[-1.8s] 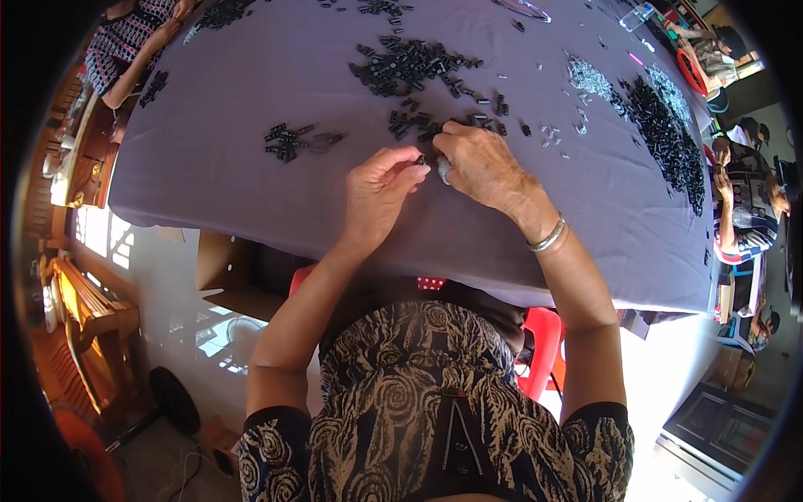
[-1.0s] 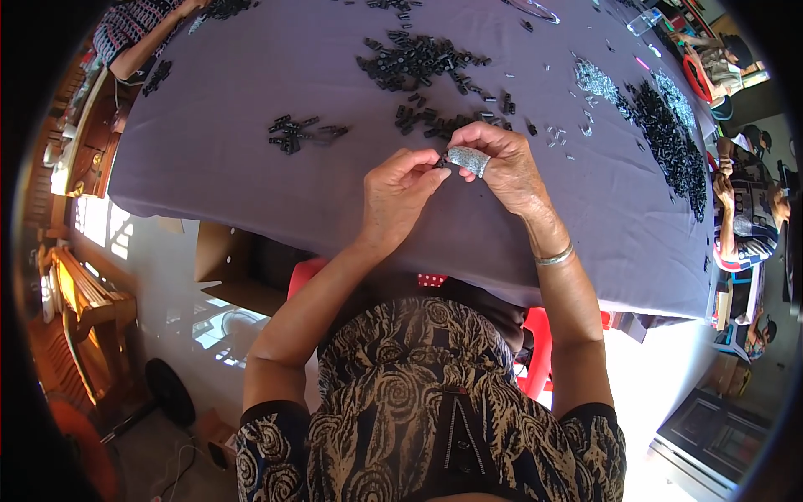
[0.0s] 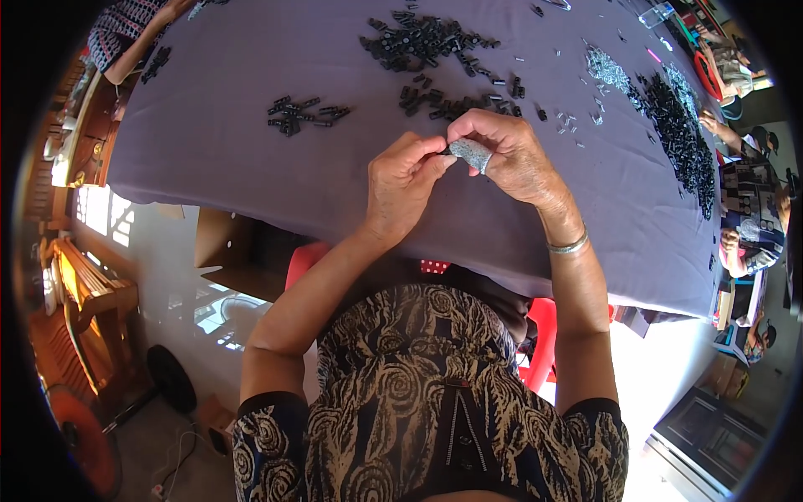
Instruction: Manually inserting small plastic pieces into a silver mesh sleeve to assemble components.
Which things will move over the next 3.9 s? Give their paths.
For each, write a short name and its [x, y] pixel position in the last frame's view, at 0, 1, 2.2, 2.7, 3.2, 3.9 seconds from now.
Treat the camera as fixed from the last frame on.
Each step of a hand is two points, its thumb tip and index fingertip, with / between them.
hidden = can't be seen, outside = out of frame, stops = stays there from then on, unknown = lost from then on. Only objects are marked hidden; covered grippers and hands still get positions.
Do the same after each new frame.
left hand: [446, 162]/[448, 145] [459, 156]/[456, 137] [509, 149]/[499, 121] [397, 140]/[392, 125] [351, 123]/[346, 101] [441, 128]/[446, 109]
right hand: [459, 145]/[457, 141] [478, 118]/[457, 160] [478, 125]/[473, 143] [498, 106]/[490, 145] [533, 89]/[528, 113] [537, 94]/[526, 100]

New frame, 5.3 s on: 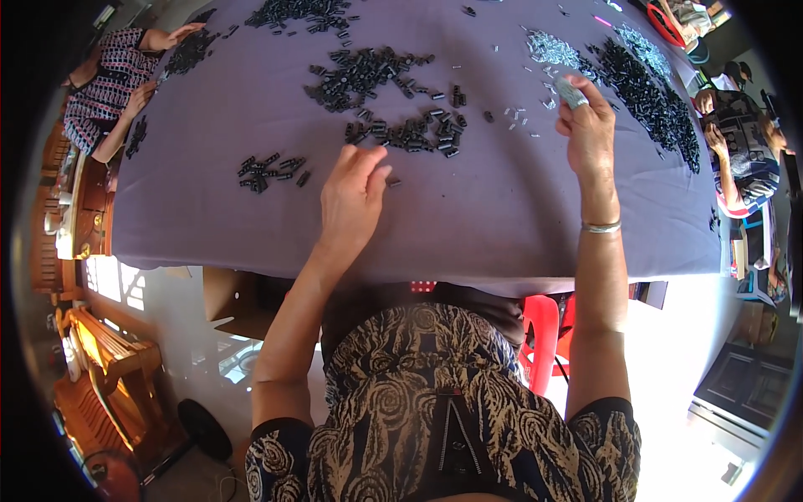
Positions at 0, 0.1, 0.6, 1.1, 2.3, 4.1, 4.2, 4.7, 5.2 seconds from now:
small black plastic piece: hidden [385, 145] [401, 160] [419, 177] [345, 142] [401, 174] stops
left hand: [385, 168]/[384, 153] [381, 154]/[379, 140] [375, 161]/[377, 145] [418, 188]/[419, 171] [349, 154]/[347, 135] [407, 181]/[406, 167] stops
right hand: [566, 96]/[562, 83] [574, 109]/[567, 98] [541, 137]/[538, 129] [492, 162]/[489, 155] [431, 148]/[425, 144] [412, 166]/[411, 161] stops

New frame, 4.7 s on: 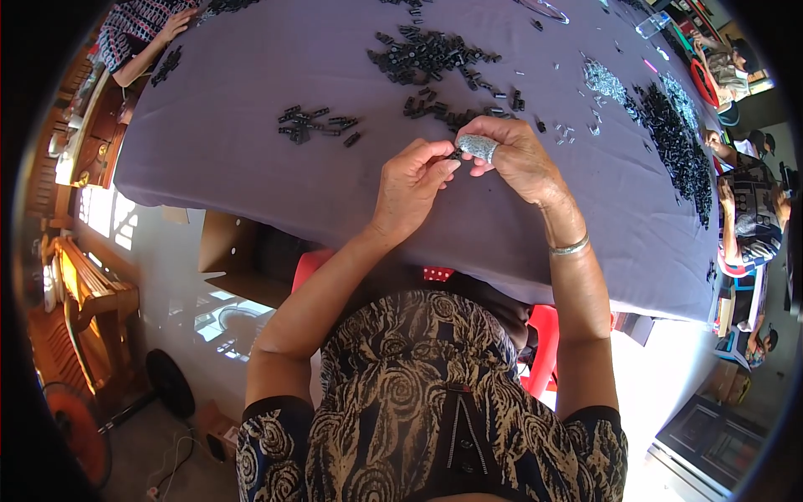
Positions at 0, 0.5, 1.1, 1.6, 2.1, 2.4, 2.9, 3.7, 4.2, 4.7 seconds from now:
left hand: [453, 164]/[456, 153] [453, 164]/[455, 153] [455, 165]/[457, 149] [466, 178]/[467, 146] [473, 159]/[482, 160] [470, 151]/[482, 159] [447, 157]/[446, 147] [414, 115]/[413, 94] [458, 155]/[466, 135] [460, 147]/[466, 129]
right hand: [465, 146]/[458, 145] [462, 151]/[457, 148] [485, 121]/[464, 143] [468, 151]/[457, 181] [471, 155]/[453, 181] [465, 151]/[468, 182] [475, 137]/[461, 179] [541, 107]/[534, 127] [551, 102]/[543, 123] [567, 100]/[560, 116]

